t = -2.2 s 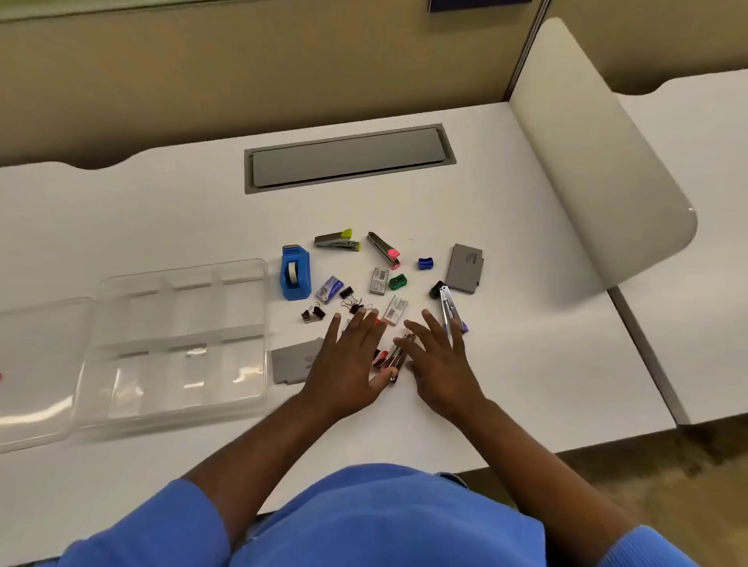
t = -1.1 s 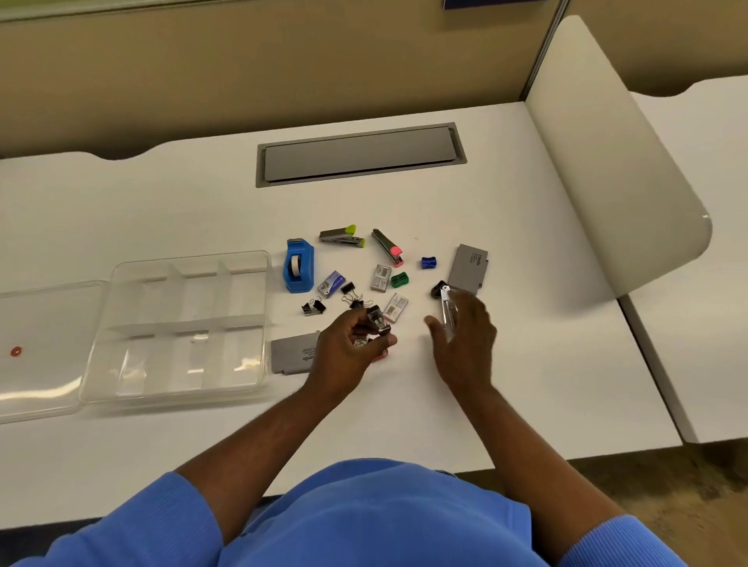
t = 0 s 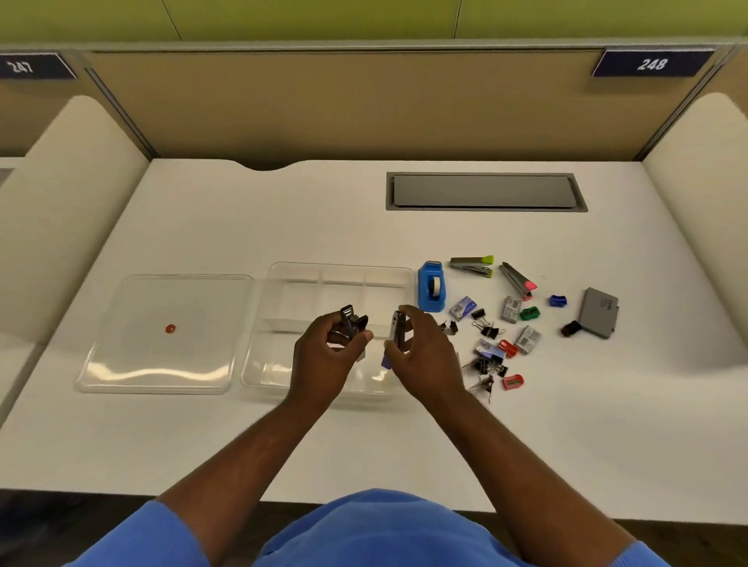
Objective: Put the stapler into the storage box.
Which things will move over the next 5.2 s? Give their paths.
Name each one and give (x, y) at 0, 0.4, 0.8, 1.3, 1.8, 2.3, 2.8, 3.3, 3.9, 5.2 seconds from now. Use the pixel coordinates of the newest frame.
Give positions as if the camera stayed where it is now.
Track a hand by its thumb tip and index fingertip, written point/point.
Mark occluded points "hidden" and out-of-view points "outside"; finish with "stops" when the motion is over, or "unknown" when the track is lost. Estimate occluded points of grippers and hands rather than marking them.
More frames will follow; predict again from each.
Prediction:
black and silver stapler: (349, 323) (330, 325) (356, 325) (394, 355) (383, 357) stops
blue and silver stapler: (395, 338) (372, 361) stops
pink-tipped stapler: (518, 279) (518, 279) (518, 279) (518, 279) (518, 279) (518, 279) (518, 279) (515, 277) (525, 269) (467, 284)
left hand: (369, 332)/(354, 318) (341, 334)/(330, 321) (354, 330)/(350, 311) (365, 370)/(354, 312) (369, 357)/(355, 306) (439, 367)/(418, 310) (489, 349)/(462, 300) (510, 329)/(485, 288) (527, 287)/(493, 272) (476, 277)/(468, 277)
right hand: (387, 344)/(400, 311) (367, 361)/(377, 341) (362, 326)/(358, 303) (374, 340)/(395, 328) (389, 330)/(404, 309) (443, 361)/(470, 326) (518, 336)/(538, 308) (524, 288)/(530, 279) (535, 279)/(539, 273) (475, 278)/(477, 270)

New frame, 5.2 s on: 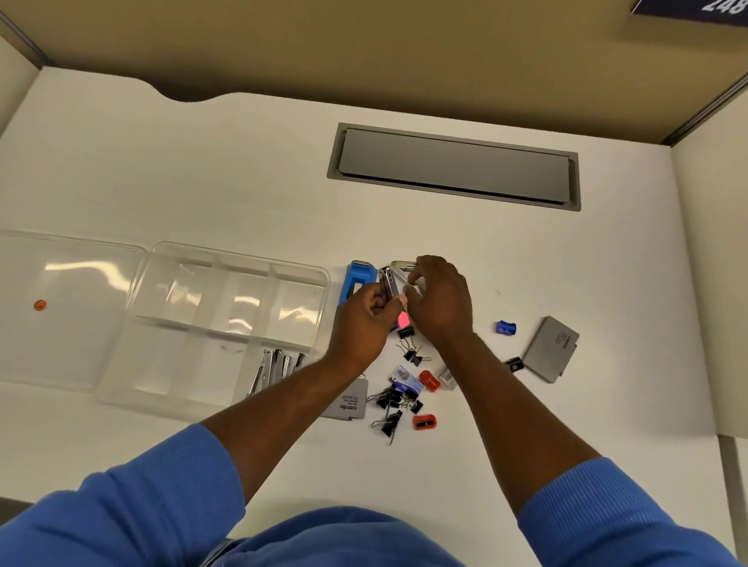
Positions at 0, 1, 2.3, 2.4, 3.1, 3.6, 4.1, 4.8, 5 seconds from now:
pink-tipped stapler: (395, 298) (241, 335) (213, 349) (227, 353) (273, 377) (269, 390) (265, 390) (266, 388) (269, 385)
green-tipped stapler: (406, 272) (319, 334) (257, 387) (264, 394) stops
left hand: (401, 297)/(394, 293) (249, 340)/(246, 342) (214, 359)/(218, 346) (227, 362)/(229, 349) (260, 389)/(269, 362) (249, 399)/(262, 389) (245, 394)/(261, 375) (248, 392)/(257, 341) (249, 391)/(257, 340)
right hand: (409, 289)/(413, 279) (302, 357)/(317, 335) (266, 369)/(272, 350) (270, 362)/(273, 341) (267, 364)/(280, 343) (270, 367)/(285, 354) (267, 358)/(277, 348) (269, 359)/(282, 351) (270, 363)/(281, 354)

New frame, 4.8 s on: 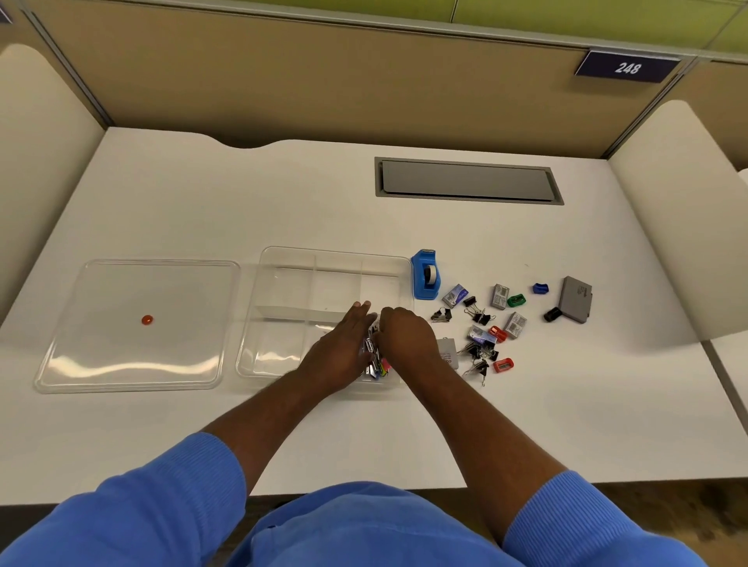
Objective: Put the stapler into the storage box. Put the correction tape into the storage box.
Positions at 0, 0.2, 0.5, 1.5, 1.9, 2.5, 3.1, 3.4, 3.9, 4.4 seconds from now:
pink-tipped stapler: (379, 353) (378, 352) (385, 336) stops
white eraser with barcode: (500, 296) (500, 296) (500, 296) (500, 296) (500, 296) (500, 296) (500, 298) (501, 301) (472, 317) (378, 328)
white eraser with barcode: (515, 325) (515, 325) (515, 325) (515, 325) (515, 325) (515, 325) (525, 324) (529, 320) (494, 319) (417, 334)
left hand: (374, 352)/(372, 311) (372, 352)/(371, 310) (380, 348)/(370, 305) (415, 359)/(401, 300) (470, 355)/(452, 301) (498, 323)/(487, 288) (501, 307)/(508, 274) (509, 312)/(515, 273) (481, 331)/(487, 284) (383, 347)/(378, 291)
right hand: (380, 327)/(386, 322) (379, 332)/(382, 326) (390, 325)/(391, 309) (417, 354)/(452, 315) (473, 349)/(501, 312) (522, 340)/(526, 313) (537, 337)/(539, 308) (541, 334)/(546, 305) (507, 339)/(511, 303) (421, 352)/(433, 311)

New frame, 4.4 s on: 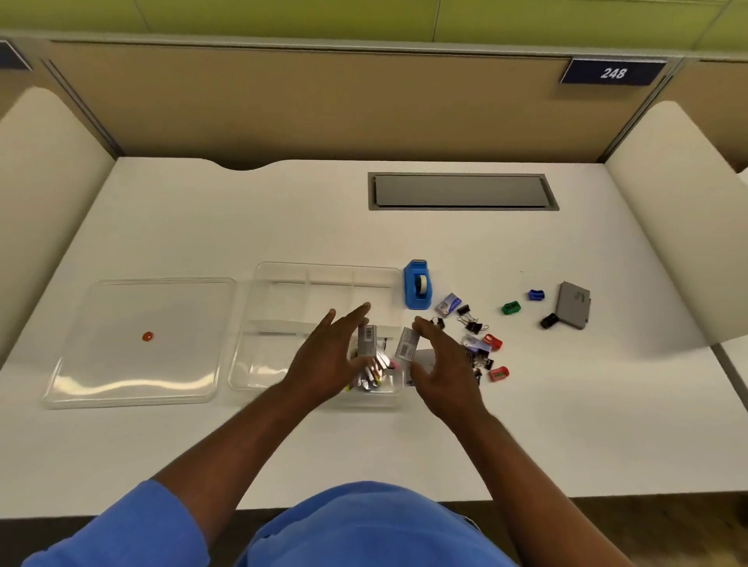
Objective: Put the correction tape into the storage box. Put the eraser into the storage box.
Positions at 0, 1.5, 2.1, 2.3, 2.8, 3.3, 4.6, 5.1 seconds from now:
white eraser with barcode: (367, 339) (304, 365) stops
white eraser with barcode: (407, 344) hidden (336, 355) (336, 355) (336, 355) (336, 355) (336, 355) hidden
blue and white eraser: (449, 304) (449, 304) (449, 304) (452, 304) (451, 316) (451, 327) (320, 345) (317, 357)
blue and white eraser: (477, 344) (477, 344) (477, 344) (476, 343) (480, 341) (484, 342) (358, 343) (327, 358)
left hand: (370, 357)/(363, 301) (395, 362)/(385, 309) (456, 321)/(456, 299) (461, 317)/(460, 294) (456, 314)/(462, 291) (455, 337)/(455, 308) (322, 362)/(315, 322) (316, 366)/(310, 316)
right hand: (408, 362)/(419, 320) (409, 363)/(430, 321) (486, 343)/(487, 330) (476, 340)/(482, 332) (481, 341)/(488, 332) (482, 344)/(492, 333) (350, 359)/(355, 315) (322, 372)/(327, 321)

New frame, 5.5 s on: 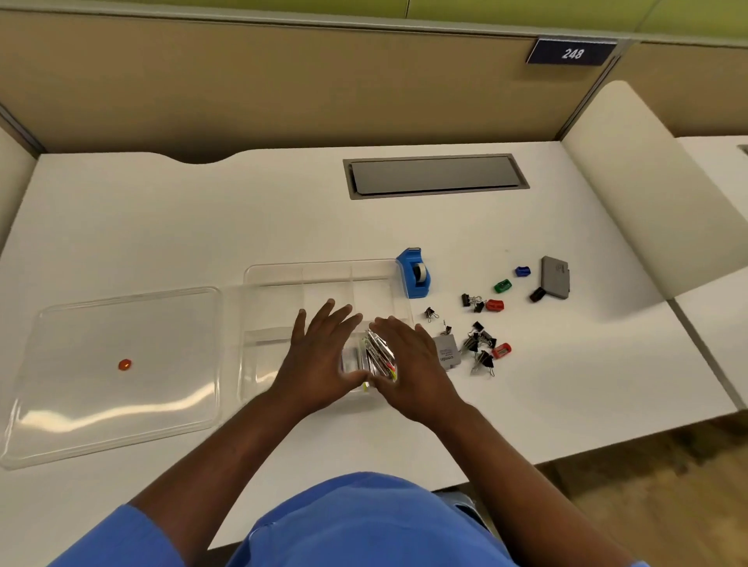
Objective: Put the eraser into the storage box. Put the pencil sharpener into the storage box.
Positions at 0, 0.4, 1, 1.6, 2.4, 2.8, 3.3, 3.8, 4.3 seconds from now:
red pencil sharpener: (494, 305) (494, 305) (494, 305) (494, 305) (495, 299) (425, 308) (377, 309) stops
red pencil sharpener: (501, 350) (501, 350) (501, 350) (522, 330) (515, 313) (446, 306) (390, 304) (384, 312) (378, 320)
left hand: (375, 369)/(360, 313) (464, 360)/(439, 308) (508, 350)/(492, 313) (515, 315)/(509, 292) (498, 302)/(500, 286) (434, 315)/(430, 289) (390, 306)/(381, 279) (397, 315)/(386, 282) (458, 321)/(450, 287)
right hand: (370, 373)/(379, 321) (455, 358)/(462, 310) (515, 355)/(509, 319) (539, 336)/(524, 317) (526, 317)/(521, 302) (457, 309)/(450, 292) (398, 306)/(394, 286) (402, 319)/(405, 291) (468, 326)/(473, 297)

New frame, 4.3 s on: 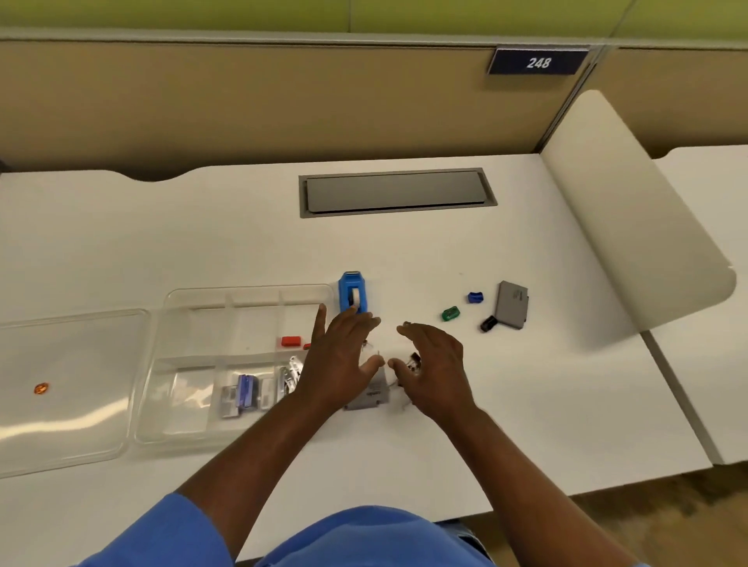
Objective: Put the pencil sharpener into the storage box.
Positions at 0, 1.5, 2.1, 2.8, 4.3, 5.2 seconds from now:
green pencil sharpener: (450, 313) (455, 315) (421, 324) (296, 333) (314, 327) (314, 327)
black pencil sharpener: (489, 324) (483, 321) (446, 323) (325, 329) (321, 308) (321, 308)
left hand: (382, 354)/(375, 317) (465, 314)/(467, 292) (427, 327)/(427, 298) (294, 337)/(290, 309) (426, 336)/(425, 306) (420, 329)/(421, 301)
right hand: (393, 360)/(401, 328) (499, 325)/(492, 308) (451, 330)/(451, 307) (321, 338)/(320, 314) (464, 343)/(468, 319) (484, 311)/(475, 297)

